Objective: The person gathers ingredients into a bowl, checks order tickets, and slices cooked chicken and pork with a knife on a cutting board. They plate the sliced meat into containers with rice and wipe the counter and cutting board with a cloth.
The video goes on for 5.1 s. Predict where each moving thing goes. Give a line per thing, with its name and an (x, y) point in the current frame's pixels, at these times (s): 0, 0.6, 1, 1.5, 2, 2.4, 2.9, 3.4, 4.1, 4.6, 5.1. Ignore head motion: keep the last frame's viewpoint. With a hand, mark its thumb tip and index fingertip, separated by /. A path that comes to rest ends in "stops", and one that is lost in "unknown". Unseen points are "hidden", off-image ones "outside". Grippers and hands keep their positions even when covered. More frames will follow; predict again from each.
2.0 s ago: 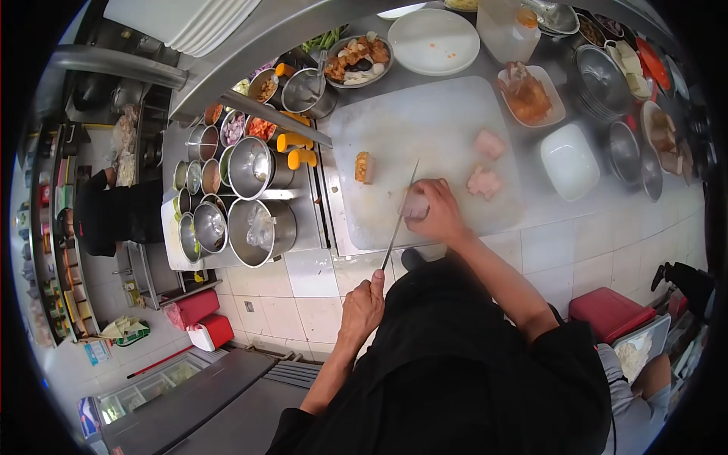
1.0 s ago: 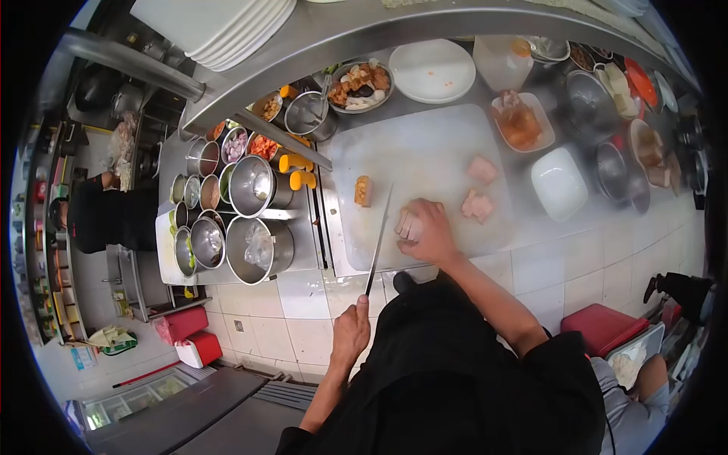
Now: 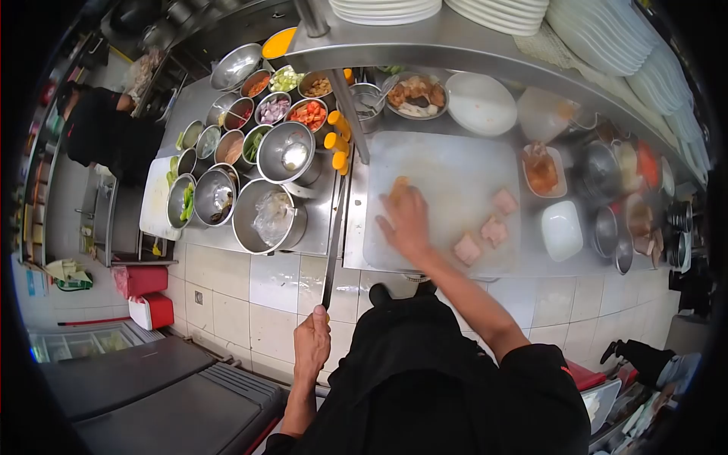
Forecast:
kitchen knife: (333, 248) (384, 250) (403, 237) (400, 239) (390, 235) (387, 247) (386, 250) (406, 244) (397, 257) (333, 268) (329, 266)
pork piece with golden crispy skin: (399, 189) (403, 236) (402, 237) (401, 237) (401, 237) (400, 238) (398, 238) (400, 234) (399, 234) hidden hidden
left hand: (317, 307)/(328, 330) (362, 297)/(358, 318) (382, 279)/(369, 303) (377, 280)/(365, 300) (369, 280)/(358, 307) (365, 288)/(352, 314) (367, 291)/(357, 314) (384, 285)/(372, 311) (376, 297)/(365, 321) (317, 307)/(323, 340) (313, 283)/(300, 297)
right hand: (384, 216)/(387, 199) (404, 249)/(411, 219) (407, 252)/(415, 228) (408, 250)/(414, 229) (403, 251)/(416, 224) (400, 247)/(409, 222) (399, 248)/(406, 227) (410, 255)/(421, 227) (411, 253)/(417, 232) (384, 249)/(395, 216) (388, 251)/(399, 216)

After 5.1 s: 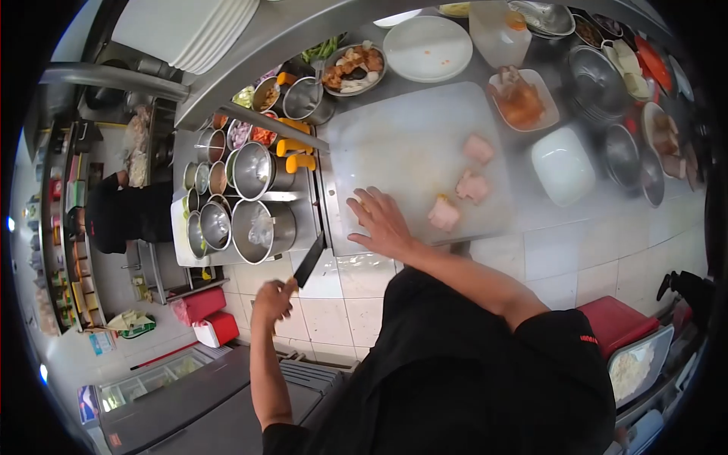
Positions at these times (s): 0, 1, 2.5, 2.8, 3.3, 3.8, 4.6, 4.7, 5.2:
pork piece with golden crispy skin: hidden (408, 219) (477, 153) (485, 150) (562, 170) (557, 177) (618, 261) (633, 275) (677, 301)
square white bowl: (563, 166) (563, 166) (563, 166) (563, 166) (563, 166) (557, 171) (618, 248) (633, 262) (679, 296)
square white bowl of roast chicken: (523, 99) (523, 99) (523, 99) (523, 99) (523, 99) (523, 101) (566, 145) (590, 170) (676, 263)
left hand: (295, 280)/(292, 294) (395, 222)/(397, 212) (469, 159)/(469, 142) (477, 160)/(476, 140) (554, 166)/(571, 143) (518, 130)/(515, 134) (549, 173)/(546, 161) (575, 198)/(572, 182) (676, 261)/(676, 254)
right hand: (353, 237)/(352, 201) (415, 230)/(424, 216) (483, 171)/(497, 157) (485, 170)/(504, 160) (557, 184)/(583, 161) (562, 198)/(568, 193) (620, 283)/(625, 264) (634, 296)/(638, 279) (669, 318)/(670, 312)

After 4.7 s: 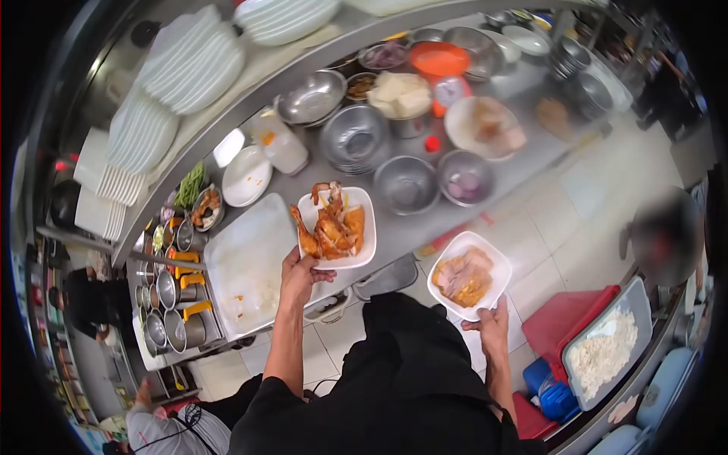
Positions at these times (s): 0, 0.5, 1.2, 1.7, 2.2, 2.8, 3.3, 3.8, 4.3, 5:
pork piece with golden crispy skin: (470, 289) (598, 268) (597, 319) (573, 320) (555, 298) (555, 298) hidden hidden hidden hidden
square white bowl: (469, 275) (601, 260) (600, 320) (575, 322) (564, 291) (564, 291) (564, 291) hidden hidden hidden
square white bowl of roast chicken: (336, 227) (547, 241) (518, 227) (516, 232) (500, 255) (507, 323) (507, 328) hidden hidden hidden
brown wiping cloth: (554, 116) (554, 116) (554, 116) (554, 116) (554, 116) (554, 116) (554, 116) (554, 116) (554, 116) (317, 74)
left hand: (315, 259)/(319, 246) (531, 243)/(535, 233) (498, 207)/(508, 213) (504, 205)/(511, 214) (504, 229)/(505, 238) (510, 303)/(508, 309) (498, 317)/(508, 321) unknown
right hand: (483, 309)/(488, 288) (595, 291)/(598, 282) (584, 328)/(587, 331) (561, 318)/(557, 326) (519, 291)/(517, 282) (462, 368)/(460, 379) (445, 383)/(452, 394) unknown

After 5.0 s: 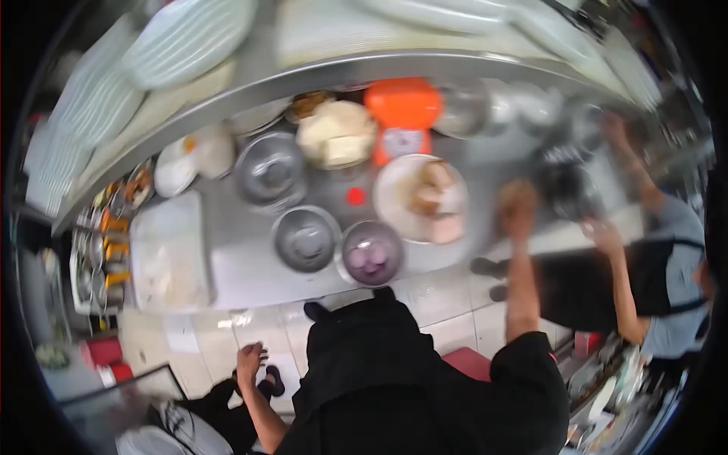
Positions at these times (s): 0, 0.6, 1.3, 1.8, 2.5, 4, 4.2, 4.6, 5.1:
brown wiping cloth: (518, 202) (282, 238) (146, 339) (183, 314) (262, 264) (210, 252) (244, 271) (269, 247) (267, 248)
round white plate: (176, 167) (176, 167) (176, 167) (176, 167) (177, 159) (184, 211) (183, 192) (181, 172) (181, 160)
left hand: (259, 343)/(263, 347) (199, 325)/(202, 332) (88, 297)/(95, 293) (105, 268)/(113, 270) (163, 186)/(169, 189) (149, 221)/(154, 210) (153, 213)/(157, 206) (160, 196)/(165, 191) (151, 174)/(150, 183)
right hand: (506, 202)/(521, 188) (234, 258)/(244, 240) (128, 321)/(127, 311) (129, 277)/(125, 269) (230, 264)/(234, 249) (177, 268)/(184, 262) (204, 276)/(207, 273) (240, 254)/(248, 238) (239, 252)/(247, 238)

